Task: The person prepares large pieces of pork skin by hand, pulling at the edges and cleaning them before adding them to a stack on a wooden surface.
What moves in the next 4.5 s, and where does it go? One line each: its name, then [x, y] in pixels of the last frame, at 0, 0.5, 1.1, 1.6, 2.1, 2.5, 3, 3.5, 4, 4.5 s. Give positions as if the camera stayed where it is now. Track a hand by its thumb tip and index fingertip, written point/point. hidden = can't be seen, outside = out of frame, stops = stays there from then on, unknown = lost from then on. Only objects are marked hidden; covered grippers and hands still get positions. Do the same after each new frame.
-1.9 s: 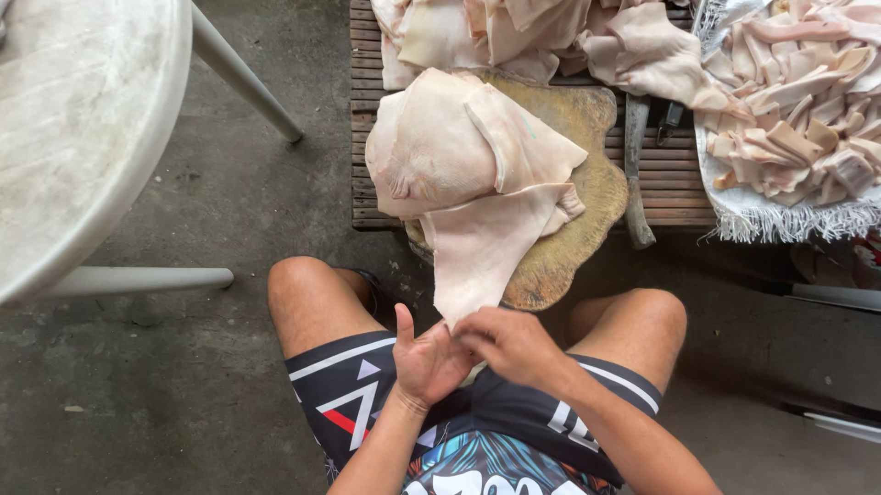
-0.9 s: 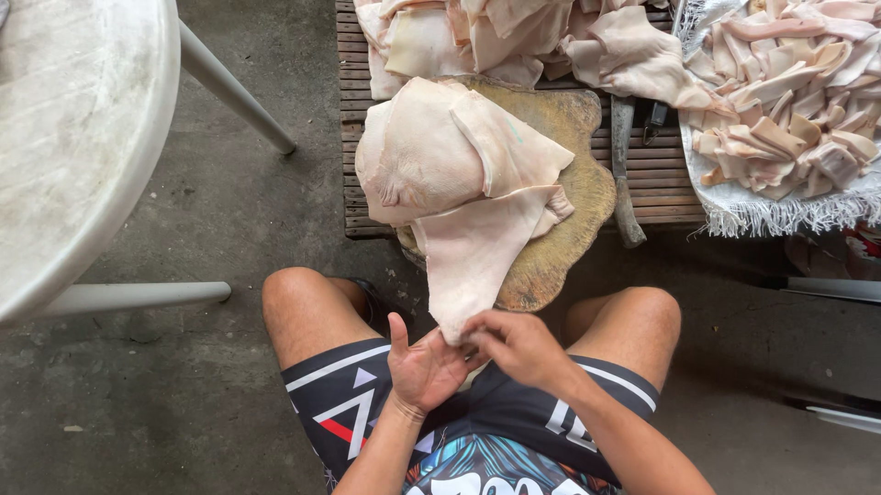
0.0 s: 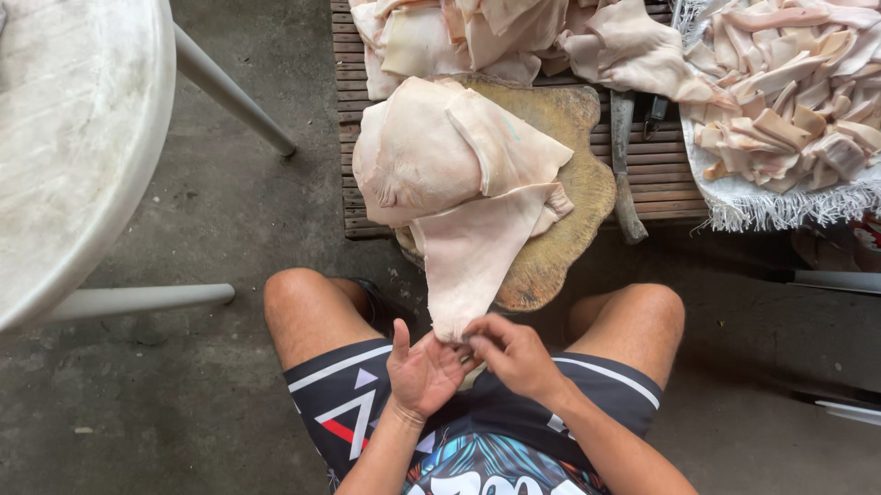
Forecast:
small metal razor blade: [465, 341] [473, 307] [492, 320] [527, 323] [516, 325] [513, 332] [497, 344] [496, 329] [497, 328] [503, 332]
left hand: [391, 316]/[469, 306] [407, 323]/[463, 325] [440, 293]/[442, 298] [474, 317]/[479, 317] [485, 310]/[500, 313] [485, 309]/[509, 317] [483, 309]/[506, 314] stops
right hand: [477, 332]/[469, 325] [479, 323]/[471, 313] [498, 321]/[492, 312] [532, 322]/[532, 317] [525, 332]/[521, 321] [520, 337]/[518, 324] [508, 341]/[504, 328] stops

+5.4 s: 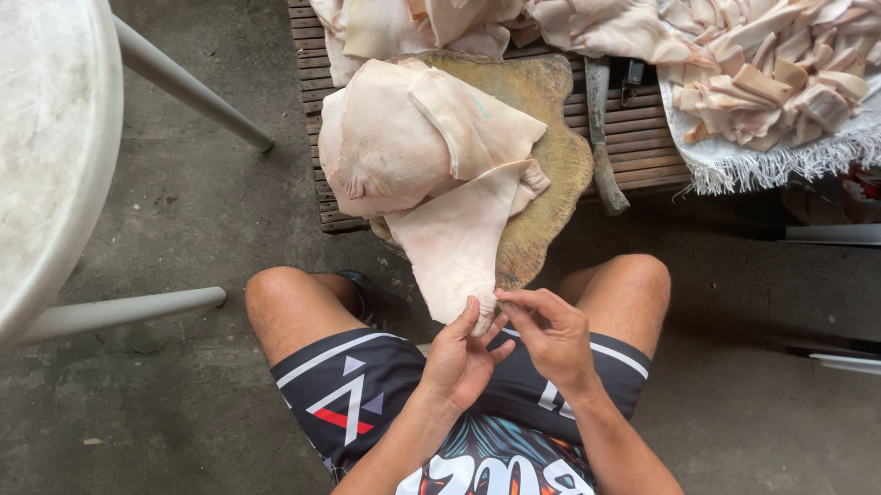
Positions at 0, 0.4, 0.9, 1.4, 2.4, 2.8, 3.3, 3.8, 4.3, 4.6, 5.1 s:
triangular pork skin piece: [454, 238] [455, 241] [457, 238] [451, 262] [600, 6] stops
pork skin piece with blue-green stamp: [478, 124] [478, 124] [478, 124] [478, 124] [526, 125] [503, 245] [473, 269] [468, 262] [474, 268] [458, 263] [472, 269]
small metal razor blade: [498, 300] [483, 333] [497, 322] [561, 322] [608, 312] [626, 311] [506, 254] [527, 231] [509, 249] [475, 256] [432, 260]
left hand: [469, 301]/[493, 297] [471, 299]/[504, 294] [468, 301]/[500, 297] [457, 345]/[456, 322] [519, 122]/[491, 126] [493, 273]/[495, 267] [418, 287]/[460, 277] [378, 286]/[453, 275] [454, 284]/[451, 279] [439, 270]/[442, 255] [440, 292]/[445, 267]
right hand: [506, 321]/[502, 304] [496, 339]/[488, 327] [504, 334]/[500, 321] [573, 321]/[569, 311] [618, 309]/[611, 300] [634, 312]/[627, 304] [514, 259]/[507, 249] [532, 237]/[528, 229] [514, 248]/[508, 240] [477, 258]/[472, 247] [438, 256]/[432, 248]

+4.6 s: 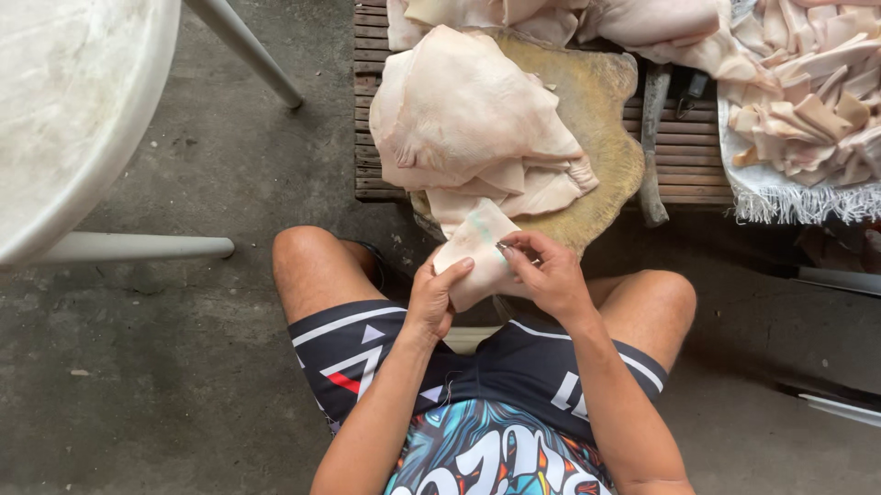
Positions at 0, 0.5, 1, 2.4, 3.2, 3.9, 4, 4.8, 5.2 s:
pork skin piece with blue-green stamp: [482, 254] [502, 263] [508, 266] [504, 280] [492, 279] [507, 282] [547, 260] [643, 3] [643, 3]
large wrinkled pork skin piece: [468, 109] [468, 109] [468, 109] [468, 109] [468, 109] [468, 109] [468, 109] [509, 97] [514, 93]
small metal razor blade: [502, 249] [457, 247] [455, 256] [459, 247] [544, 210] [628, 255] [677, 269] [654, 161] [607, 168]
left hand: [462, 259]/[465, 244] [457, 281]/[465, 257] [461, 291]/[467, 258] [463, 307]/[467, 248] [450, 297]/[463, 257] [504, 275]/[509, 236] [563, 240]/[566, 190] [484, 105]/[448, 107] [433, 133]/[446, 121]
right hand: [505, 251]/[500, 239] [465, 244]/[458, 235] [464, 247]/[461, 238] [461, 259]/[454, 249] [547, 209]/[543, 203] [641, 261]/[628, 252] [686, 267]/[675, 260] [666, 162]/[658, 152] [619, 171]/[609, 163]

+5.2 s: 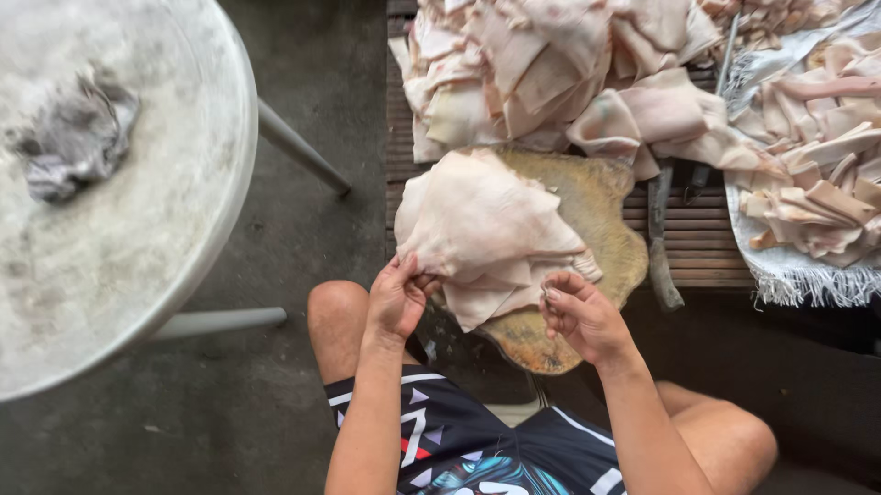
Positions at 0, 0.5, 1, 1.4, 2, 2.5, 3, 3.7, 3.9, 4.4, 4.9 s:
small metal razor blade: [546, 292] [447, 261] [432, 258] [457, 253] [455, 269] [453, 268] [435, 279] [437, 285] [457, 272] [456, 281] [438, 275]
left hand: [410, 255]/[423, 242] [398, 256]/[419, 251] [394, 258]/[418, 256] [410, 266]/[421, 255] [424, 269]/[424, 261] [420, 269]/[424, 261] stops
right hand: [555, 294]/[549, 286] [450, 263]/[449, 257] [430, 259]/[429, 251] [457, 257]/[456, 251] [453, 275]/[452, 266] [446, 280]/[444, 270] [439, 280]/[435, 271] [445, 288]/[444, 278] [453, 285]/[453, 275] [458, 286]/[458, 277] [442, 275]/[439, 264]

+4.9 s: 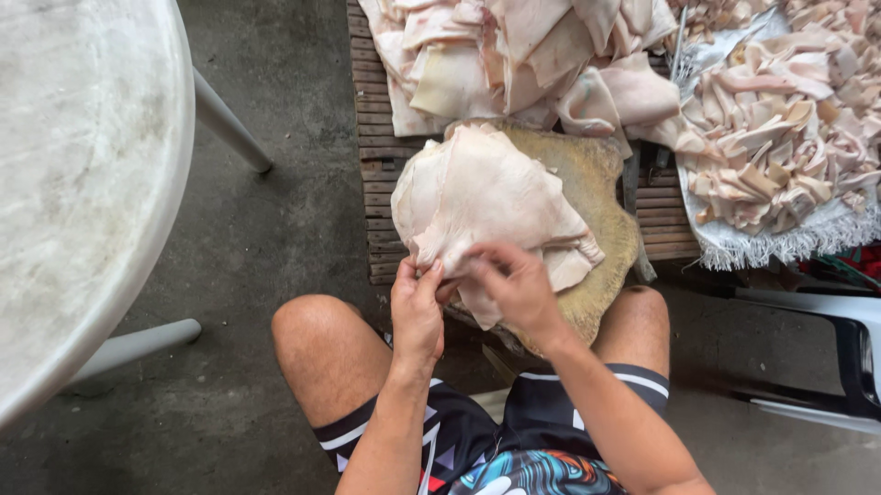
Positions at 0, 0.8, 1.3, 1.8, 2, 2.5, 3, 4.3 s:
small metal razor blade: [468, 261] [482, 265] [481, 287] [479, 312] [479, 322] [479, 326] [455, 340] [513, 220]
left hand: [435, 261]/[435, 248] [427, 264]/[429, 252] [413, 241]/[426, 243] [406, 238]/[418, 240] [408, 239]/[421, 240] [415, 257]/[425, 254] [453, 342]/[381, 267] [425, 234]/[423, 235]
right hand: [475, 261]/[468, 248] [484, 273]/[475, 260] [455, 257]/[443, 253] [464, 271]/[454, 270] [484, 321]/[475, 314] [489, 326]/[476, 294] [465, 341]/[454, 313] [499, 228]/[499, 215]

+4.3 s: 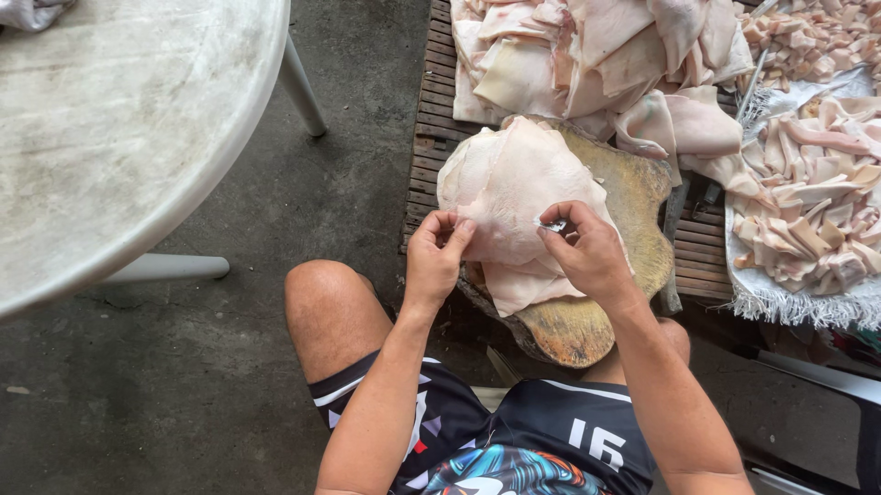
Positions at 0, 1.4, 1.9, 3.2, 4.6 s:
small metal razor blade: [555, 227] [479, 223] hidden hidden hidden
left hand: [470, 222]/[468, 223] [452, 213]/[454, 214] [451, 210]/[452, 211] [455, 218]/[457, 225] [459, 221]/[466, 229]
right hand: [540, 232]/[542, 220] [487, 231]/[485, 225] [498, 242]/[493, 238] [489, 239]/[483, 234] [514, 220]/[501, 217]

